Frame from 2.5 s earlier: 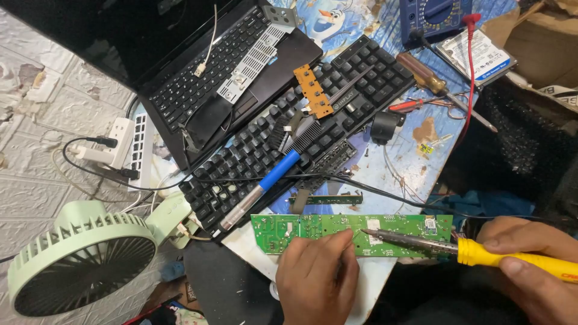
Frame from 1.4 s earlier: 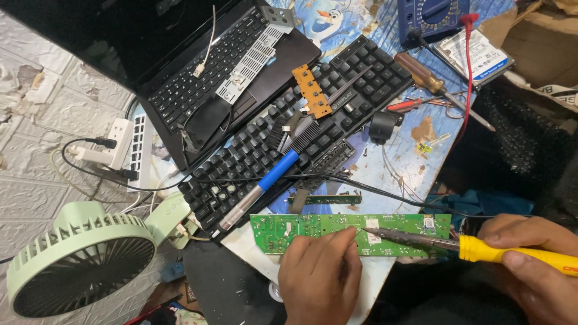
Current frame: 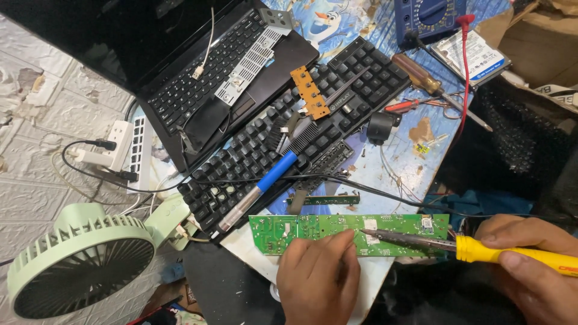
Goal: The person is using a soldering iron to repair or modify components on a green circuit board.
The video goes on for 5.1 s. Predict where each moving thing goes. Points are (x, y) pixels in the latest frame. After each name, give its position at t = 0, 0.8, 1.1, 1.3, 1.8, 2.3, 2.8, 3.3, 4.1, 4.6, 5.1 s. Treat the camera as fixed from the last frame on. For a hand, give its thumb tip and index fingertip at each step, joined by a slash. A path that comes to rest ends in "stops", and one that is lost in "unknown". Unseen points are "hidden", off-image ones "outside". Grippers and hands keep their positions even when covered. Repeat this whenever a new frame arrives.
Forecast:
yellow-handled soldering iron: (468, 249) (468, 247) (473, 248) (468, 248) (485, 240) (511, 264) (478, 257) (491, 260) (461, 259) (477, 255) (459, 259)
left hand: (351, 244)/(352, 235) (324, 271)/(330, 255) (324, 271)/(330, 261) (329, 270)/(332, 261) (329, 268)/(332, 264) (328, 268)/(324, 269) (333, 276)/(332, 278) (351, 275)/(355, 278) (343, 277)/(345, 281) stops
right hand: (496, 254)/(483, 238) (499, 253)/(483, 237) (506, 253)/(487, 238) (499, 253)/(482, 237) (522, 248)/(505, 233) (527, 251)/(531, 287) (516, 257)/(493, 241) (529, 256)/(510, 245) (491, 261)/(477, 247) (515, 256)/(496, 242) (487, 260)/(474, 246)

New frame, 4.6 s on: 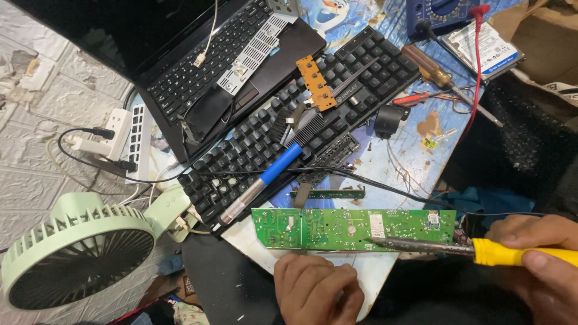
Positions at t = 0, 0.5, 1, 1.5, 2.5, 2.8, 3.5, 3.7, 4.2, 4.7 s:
yellow-handled soldering iron: (484, 252) (464, 255) (462, 255) (476, 253) (474, 253) (476, 253) (468, 256) (464, 256) (464, 256) (479, 252)
right hand: (523, 253)/(504, 239) (493, 257)/(479, 243) (491, 257)/(478, 243) (509, 251)/(488, 239) (506, 255)/(487, 241) (512, 253)/(491, 240) (502, 257)/(486, 243) (496, 256)/(480, 243) (494, 257)/(479, 245) (516, 251)/(493, 240)

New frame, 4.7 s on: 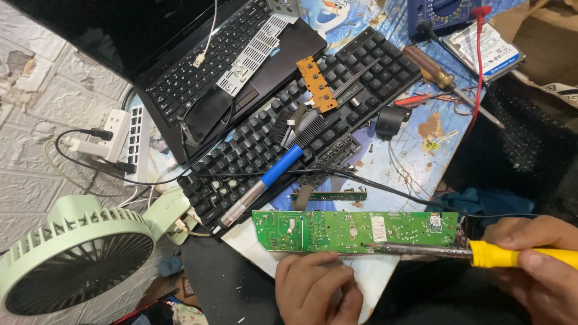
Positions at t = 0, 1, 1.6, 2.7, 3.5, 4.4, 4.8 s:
yellow-handled soldering iron: (481, 255) (472, 256) (467, 257) (466, 257) (467, 256) (481, 254) (468, 256)
right hand: (519, 253)/(496, 243) (503, 257)/(487, 242) (499, 257)/(483, 245) (496, 257)/(481, 244) (497, 255)/(481, 242) (516, 254)/(498, 240) (499, 255)/(483, 243)

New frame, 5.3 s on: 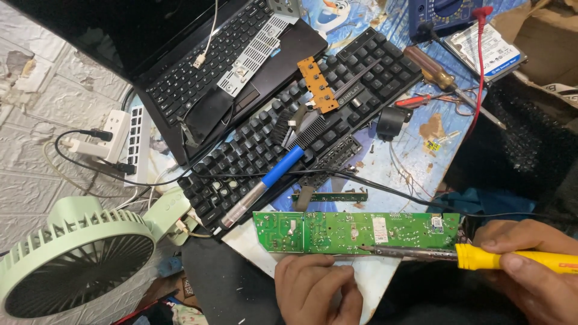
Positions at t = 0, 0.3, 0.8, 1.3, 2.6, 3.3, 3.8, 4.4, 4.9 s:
yellow-handled soldering iron: (468, 256) (477, 251) (488, 254) (479, 257) (491, 253) (482, 256) stops
left hand: (347, 272)/(350, 273) (347, 270)/(349, 273) (360, 270)/(357, 270) (361, 271)/(360, 269) (357, 277)/(362, 275) (364, 268)/(365, 266) (362, 272)/(365, 267) (361, 276)/(363, 269) (363, 269)/(366, 267)
right hand: (499, 256)/(483, 244) (513, 250)/(497, 238) (525, 254)/(506, 241) (511, 256)/(495, 243) (527, 249)/(506, 239) (516, 252)/(497, 240) (517, 253)/(499, 243) stops

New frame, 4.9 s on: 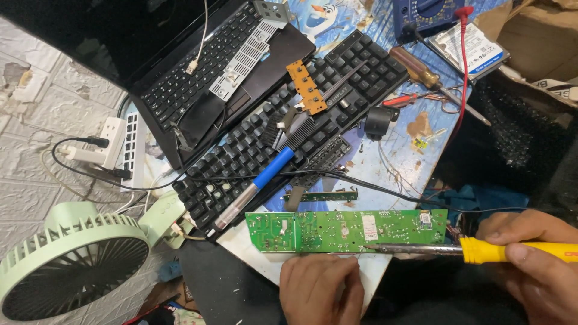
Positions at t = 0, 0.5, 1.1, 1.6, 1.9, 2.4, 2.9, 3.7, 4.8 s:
yellow-handled soldering iron: (472, 251) (473, 251) (492, 245) (478, 249) (477, 250) (479, 254) (477, 249) (484, 246) (479, 250)
left hand: (351, 266)/(354, 263) (352, 266)/(355, 261) (341, 283)/(343, 266) (360, 266)/(361, 260) (359, 265)/(360, 260) (354, 267)/(356, 259) (357, 263)/(360, 259) (352, 264)/(360, 258) (370, 275)/(363, 259)
right hand: (505, 246)/(489, 235) (504, 246)/(488, 234) (530, 238)/(509, 229) (511, 245)/(492, 234) (511, 245)/(494, 239) (510, 245)/(492, 237) (508, 244)/(493, 237) (522, 241)/(503, 233) (510, 242)/(496, 235)

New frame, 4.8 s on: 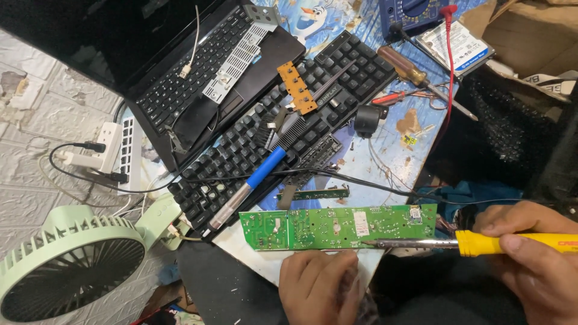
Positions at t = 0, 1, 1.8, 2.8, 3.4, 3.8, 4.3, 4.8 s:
yellow-handled soldering iron: (468, 244) (491, 250) (480, 242) (458, 241) stops
left hand: (359, 271)/(353, 255) (337, 265)/(339, 261) (344, 257)/(347, 258) (344, 256)/(343, 251) stops
right hand: (497, 235)/(484, 229) (523, 242)/(505, 231) (516, 242)/(499, 227) (486, 240)/(474, 230) (487, 237)/(476, 232) (486, 237)/(475, 232) (489, 237)/(476, 233) (483, 237)/(470, 230)

